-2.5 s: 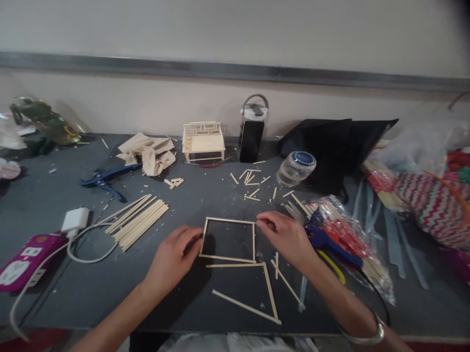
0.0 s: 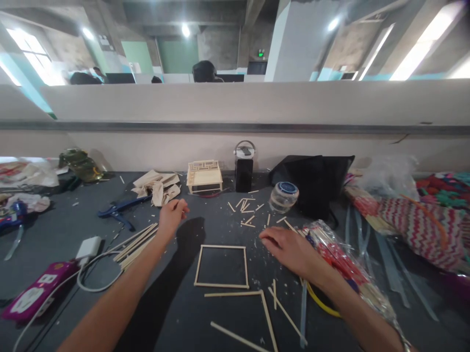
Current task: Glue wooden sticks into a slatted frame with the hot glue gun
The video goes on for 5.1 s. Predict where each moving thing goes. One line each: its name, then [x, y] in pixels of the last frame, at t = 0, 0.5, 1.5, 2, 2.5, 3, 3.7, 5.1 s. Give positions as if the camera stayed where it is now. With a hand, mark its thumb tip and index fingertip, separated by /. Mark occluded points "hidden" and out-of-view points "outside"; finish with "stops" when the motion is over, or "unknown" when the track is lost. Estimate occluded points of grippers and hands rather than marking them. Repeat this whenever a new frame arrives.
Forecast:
miniature wooden bench: [205, 177] [204, 176] [198, 170] [188, 168] [181, 163] [181, 162] [191, 164] [195, 172]
left hand: [185, 202]/[188, 207] [194, 188]/[185, 178] [187, 183]/[175, 171] [181, 184]/[172, 177] [182, 183]/[179, 180] [184, 182]/[180, 181] [186, 182]/[181, 179] [183, 186]/[182, 179]
right hand: [266, 239]/[260, 244] [254, 238]/[249, 242] [253, 241]/[248, 246] stops

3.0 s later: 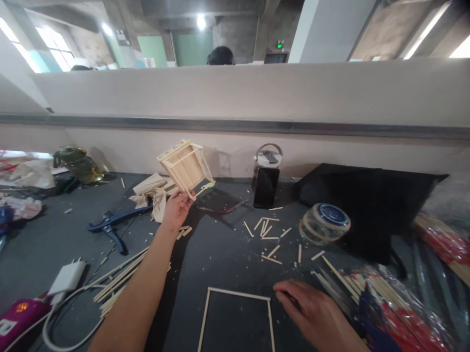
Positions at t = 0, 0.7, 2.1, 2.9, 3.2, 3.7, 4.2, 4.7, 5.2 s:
miniature wooden bench: [187, 169] [199, 172] [205, 180] [212, 185] [212, 185] [211, 184] stops
left hand: [189, 193]/[185, 191] [192, 193]/[186, 188] [188, 196]/[188, 188] [197, 201]/[197, 184] [197, 201]/[194, 182] [194, 194]/[188, 185] [191, 189]/[185, 182] stops

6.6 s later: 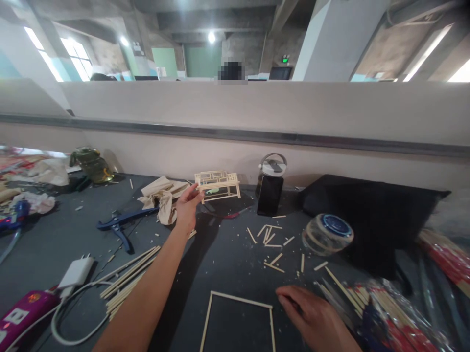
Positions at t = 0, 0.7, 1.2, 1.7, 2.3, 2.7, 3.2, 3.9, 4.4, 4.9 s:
left hand: [206, 194]/[198, 184] [214, 196]/[202, 187] [217, 197]/[207, 190] [217, 197]/[210, 190] [213, 193]/[206, 188] [209, 193]/[202, 188] [207, 193]/[200, 189] [203, 199]/[198, 194] [198, 200]/[193, 191] [205, 264]/[204, 265]

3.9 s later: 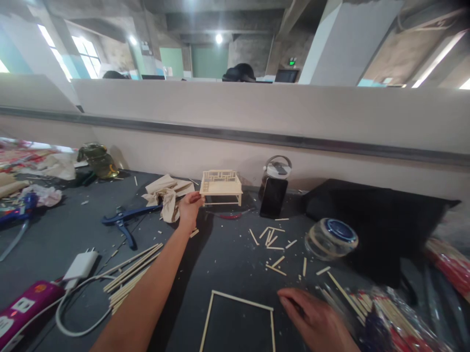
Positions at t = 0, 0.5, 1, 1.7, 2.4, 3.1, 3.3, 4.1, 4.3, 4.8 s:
rectangular wooden stick frame: [239, 328] [239, 328] [239, 328] [238, 326] [237, 323] [238, 323] [238, 322] [238, 312] stops
left hand: [206, 198]/[201, 193] [201, 199]/[196, 190] [208, 262]/[207, 264] [212, 293]/[212, 288] [212, 291]/[214, 289] [215, 291]/[213, 289] [215, 292]/[214, 289] [214, 283]/[214, 277] [215, 283]/[215, 279] [216, 283]/[215, 282]
right hand: [286, 299]/[279, 297] [288, 293]/[282, 297] [288, 295]/[284, 301] [282, 311]/[276, 312] [280, 308]/[274, 311] [279, 308]/[274, 311] [279, 308]/[274, 312] [277, 295]/[271, 296] [278, 298]/[272, 297] [277, 297]/[272, 301]

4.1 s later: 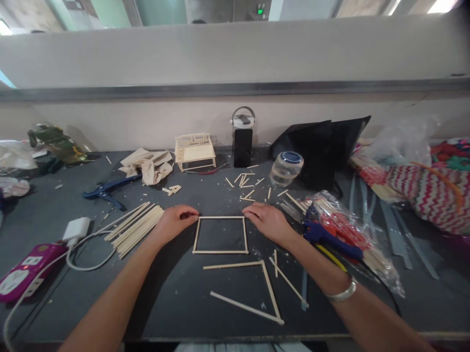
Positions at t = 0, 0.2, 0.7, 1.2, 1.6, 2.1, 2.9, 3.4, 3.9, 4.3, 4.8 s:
rectangular wooden stick frame: [220, 234] [221, 234] [220, 233] [219, 232] [219, 232] [220, 233] [218, 228] [211, 228] [213, 229] [222, 230] [222, 230]
long wooden stick: [232, 265] [232, 265] [232, 265] [232, 265] [232, 265] [232, 265] [232, 265] [232, 265] [232, 265] [233, 265] [219, 272]
left hand: [198, 217]/[198, 216] [198, 217]/[199, 217] [198, 216]/[199, 218] [193, 220]/[191, 223] [190, 252]/[191, 249] [192, 250]/[194, 253] [189, 248]/[191, 251] [185, 252]/[187, 254] [186, 254]/[187, 257] [225, 274]/[228, 268] [235, 274]/[238, 275]
right hand: [246, 213]/[243, 216] [246, 215]/[243, 217] [246, 214]/[243, 218] [253, 215]/[250, 220] [254, 250]/[252, 254] [249, 251]/[250, 255] [247, 243]/[249, 249] [240, 237]/[241, 242] [242, 239]/[248, 244] [261, 259]/[257, 258] [250, 267]/[247, 271]

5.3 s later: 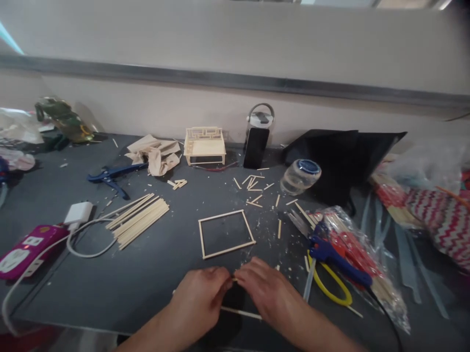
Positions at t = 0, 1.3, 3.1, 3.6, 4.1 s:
long wooden stick: [209, 285] [239, 253] [216, 221] [226, 225] [218, 221]
left hand: [224, 282]/[225, 296] [235, 246]/[237, 256] [212, 223]/[217, 218] [215, 225]/[223, 219] [211, 222]/[216, 214]
right hand: [246, 285]/[235, 289] [251, 247]/[242, 254] [307, 244]/[287, 233] [352, 278]/[347, 250] unknown

